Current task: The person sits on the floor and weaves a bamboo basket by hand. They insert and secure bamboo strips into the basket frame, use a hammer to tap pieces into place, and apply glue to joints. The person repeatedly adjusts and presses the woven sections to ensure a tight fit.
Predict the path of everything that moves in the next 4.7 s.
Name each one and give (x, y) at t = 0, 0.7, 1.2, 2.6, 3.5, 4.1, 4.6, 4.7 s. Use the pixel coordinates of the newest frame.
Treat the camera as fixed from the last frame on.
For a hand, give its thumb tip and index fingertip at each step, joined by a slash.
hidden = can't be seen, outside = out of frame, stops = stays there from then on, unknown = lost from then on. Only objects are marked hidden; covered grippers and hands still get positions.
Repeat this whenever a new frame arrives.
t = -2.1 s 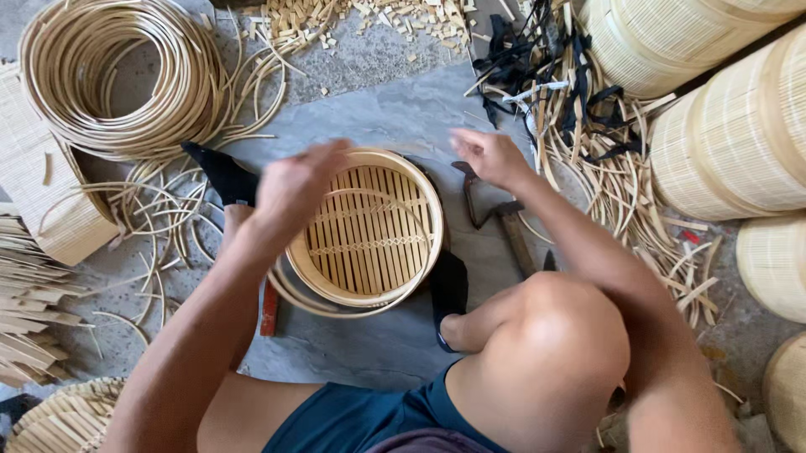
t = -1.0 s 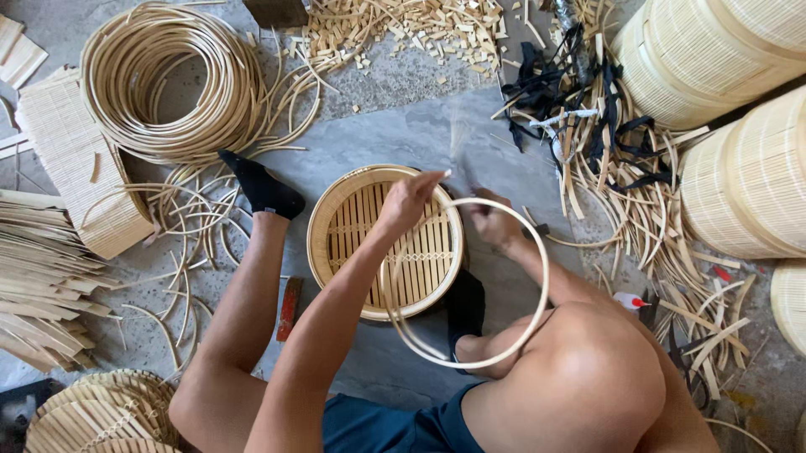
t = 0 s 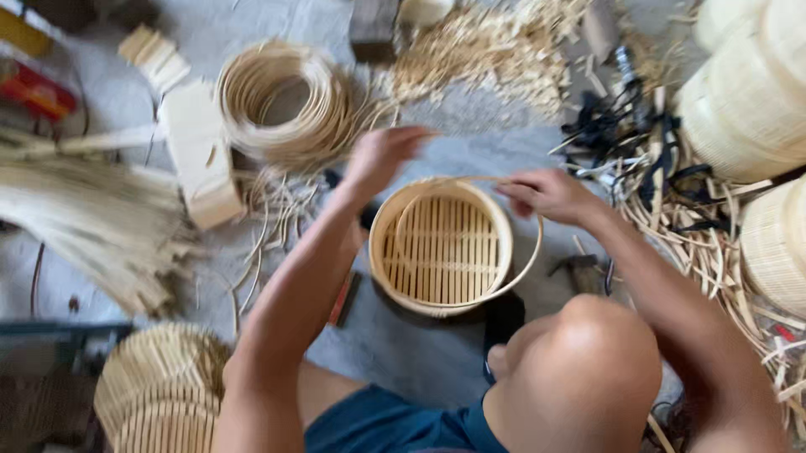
long thin curved bamboo strip: (485, 297) (460, 316) (512, 325) (441, 295) (420, 240) (421, 243) (442, 219) (456, 213)
left hand: (408, 151)/(421, 135) (291, 167)/(285, 154) (422, 203)/(440, 188) (431, 237)/(429, 222) (423, 207)/(431, 190) (435, 184)/(434, 201) (442, 204)/(431, 209) (438, 213)/(428, 218)
right hand: (513, 192)/(506, 192) (584, 140)/(585, 136) (536, 181)/(534, 180) (444, 227)/(448, 223) (421, 230)/(416, 236) (422, 239)/(418, 241) (417, 242)/(413, 249) (422, 248)/(417, 254)

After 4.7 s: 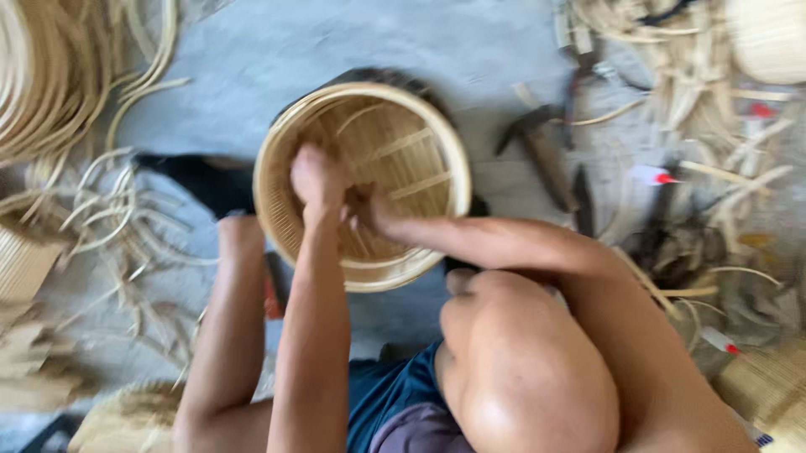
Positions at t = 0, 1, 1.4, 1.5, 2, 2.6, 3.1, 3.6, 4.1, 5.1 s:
long thin curved bamboo strip: (359, 116) (367, 113) (362, 113) (370, 118) (356, 95) (353, 104) (386, 107) (398, 103) (335, 120) (354, 140)
pruning shears: (583, 69) (505, 142) (361, 174) (356, 172) (378, 168) (564, 63) stops
left hand: (333, 127)/(323, 137) (322, 155)/(318, 156) (318, 156)/(315, 156) (325, 156)/(316, 156) (273, 150)/(269, 151) (331, 180)/(310, 141) (351, 155)/(294, 127) (362, 143)/(314, 119) (340, 140)/(299, 115) (356, 140)/(324, 116)
right hand: (338, 192)/(335, 205) (474, 180)/(473, 171) (378, 195)/(365, 169) (369, 195)/(356, 172) (376, 180)/(393, 192) (331, 138)/(322, 131) (312, 85)/(320, 95) (364, 125)/(351, 113) (302, 136)/(288, 146) (334, 148)/(317, 148)

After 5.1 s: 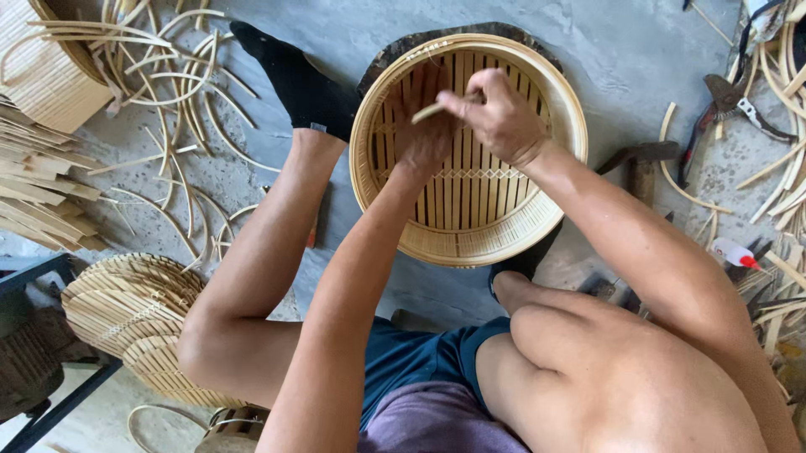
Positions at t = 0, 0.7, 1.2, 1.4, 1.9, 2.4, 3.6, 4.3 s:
long thin curved bamboo strip: (463, 101) (403, 164) (450, 108) (469, 74) hidden hidden (474, 50) (474, 50)
claw hammer with wooden handle: (642, 169) (642, 169) (642, 169) (642, 169) (642, 169) (642, 169) (569, 151) (671, 148)
flat bamboo tapping block, red on one side: (316, 224) (316, 224) (316, 224) (316, 224) (316, 224) (316, 224) (316, 224) (334, 167)
left hand: (466, 102)/(447, 63) (469, 123)/(448, 77) (466, 115)/(445, 69) (465, 112)/(443, 65) unknown
right hand: (455, 104)/(439, 97) (405, 169)/(378, 169) (458, 111)/(436, 107) (480, 81)/(473, 76) unknown

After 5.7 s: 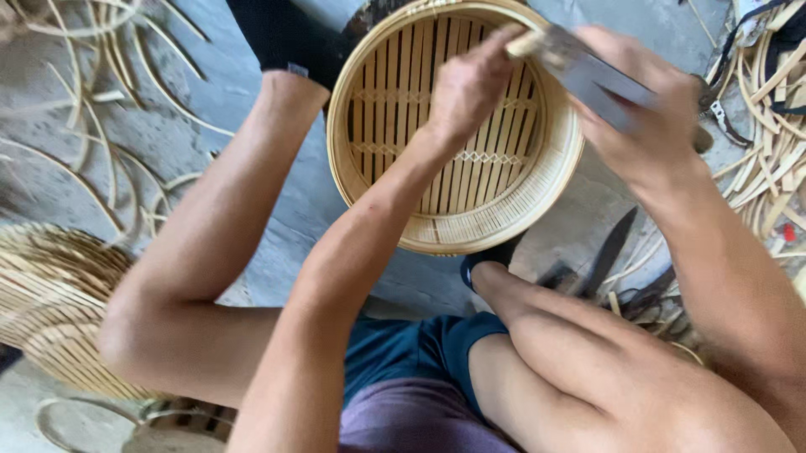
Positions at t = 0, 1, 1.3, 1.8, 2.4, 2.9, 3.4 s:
claw hammer with wooden handle: (611, 86) (736, 195) (622, 185) (593, 224) (572, 262) (513, 258) (464, 233)
flat bamboo tapping block, red on one side: (519, 48) (530, 138) (549, 159) (524, 192) (482, 222) (436, 234) (396, 209)
left hand: (519, 54)/(531, 20) (527, 152)/(532, 128) (538, 162)/(553, 144) (514, 202)/(526, 178) (477, 227)/(483, 205) (442, 240)/(447, 218) (390, 210)/(393, 193)
right hand: (559, 70)/(563, 49) (659, 188)/(701, 165) (589, 188)/(604, 161) (567, 214)/(574, 182) (527, 248)/(525, 218) (488, 245)/(482, 213) (441, 231)/(421, 205)

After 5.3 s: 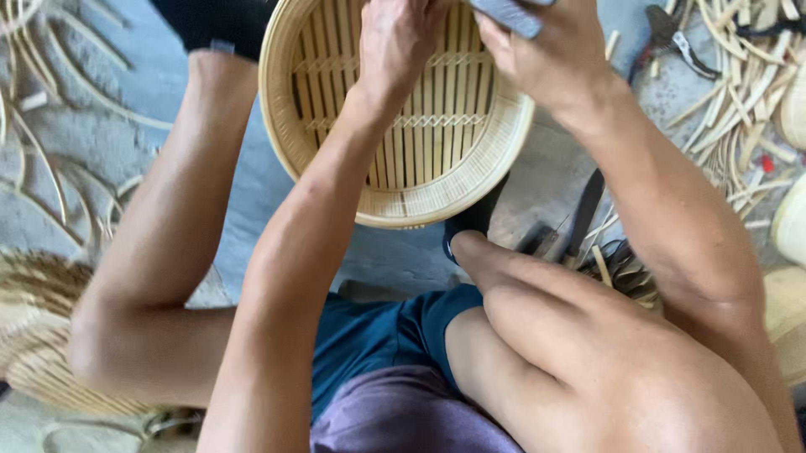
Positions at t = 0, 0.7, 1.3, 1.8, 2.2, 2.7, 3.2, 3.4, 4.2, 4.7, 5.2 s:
claw hammer with wooden handle: (516, 19) (617, 113) (537, 200) stops
flat bamboo tapping block, red on one side: hidden (409, 86) (266, 212) stops
small glue bottle with red cap: (660, 194) (660, 194) (660, 194) (674, 193) (449, 70) (418, 11) (389, 148) (391, 181) (471, 154) (439, 119) (460, 86)
left hand: outside (438, 98)/(428, 76) (242, 185)/(219, 165) (195, 83)/(169, 74) (201, 11)/(194, 49) (192, 2)/(200, 45) (196, 4)/(196, 42) (198, 10)/(193, 42) (203, 24)/(199, 36) (198, 13)/(192, 44) (194, 26)/(191, 62)
right hand: (483, 27)/(487, 16) (576, 109)/(601, 75) (588, 225)/(598, 229) (658, 176)/(685, 171) (440, 88)/(455, 64) (415, 8)/(425, 37) (385, 161)/(387, 145) (388, 193)/(399, 178) (475, 163)/(496, 146) (437, 143)/(445, 127) (461, 78)/(445, 87)

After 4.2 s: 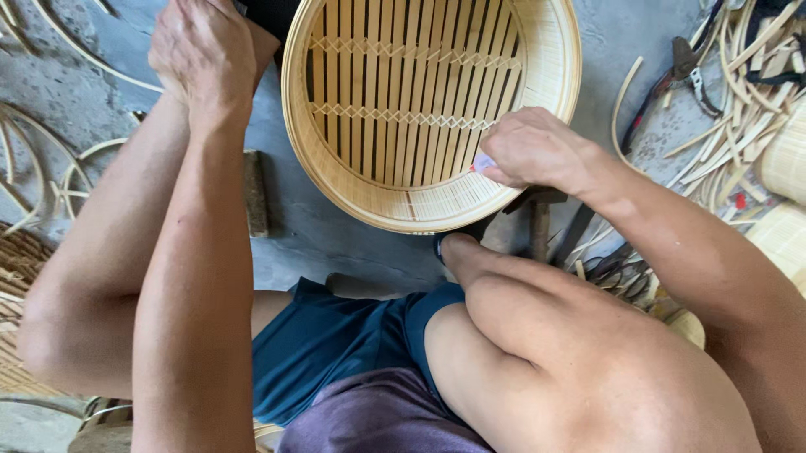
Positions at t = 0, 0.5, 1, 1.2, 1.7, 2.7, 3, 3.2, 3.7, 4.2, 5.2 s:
round bamboo steamer basket: (431, 86) (431, 86) (431, 86) (431, 86) (431, 86) (376, 136) (414, 140) (422, 126) (424, 98) (410, 117) (428, 172)
small glue bottle with red cap: (485, 164) (460, 124) (482, 91) (481, 91) (477, 135) (661, 148) stops
left hand: outside outside outside/(185, 15) outside/(185, 16) (291, 158)/(261, 121) (241, 167)/(269, 117) (282, 148)/(314, 117) (279, 112)/(298, 89) (263, 111)/(298, 100) (252, 138)/(282, 116) (229, 187)/(240, 122)
right hand: (487, 174)/(510, 159) (454, 149)/(462, 132) (486, 84)/(466, 89) (481, 89)/(463, 96) (468, 151)/(459, 132) (548, 186)/(540, 171) (578, 147)/(534, 126) (571, 151)/(534, 121) (582, 143)/(560, 104) (588, 145)/(553, 111) (618, 376)/(626, 351)

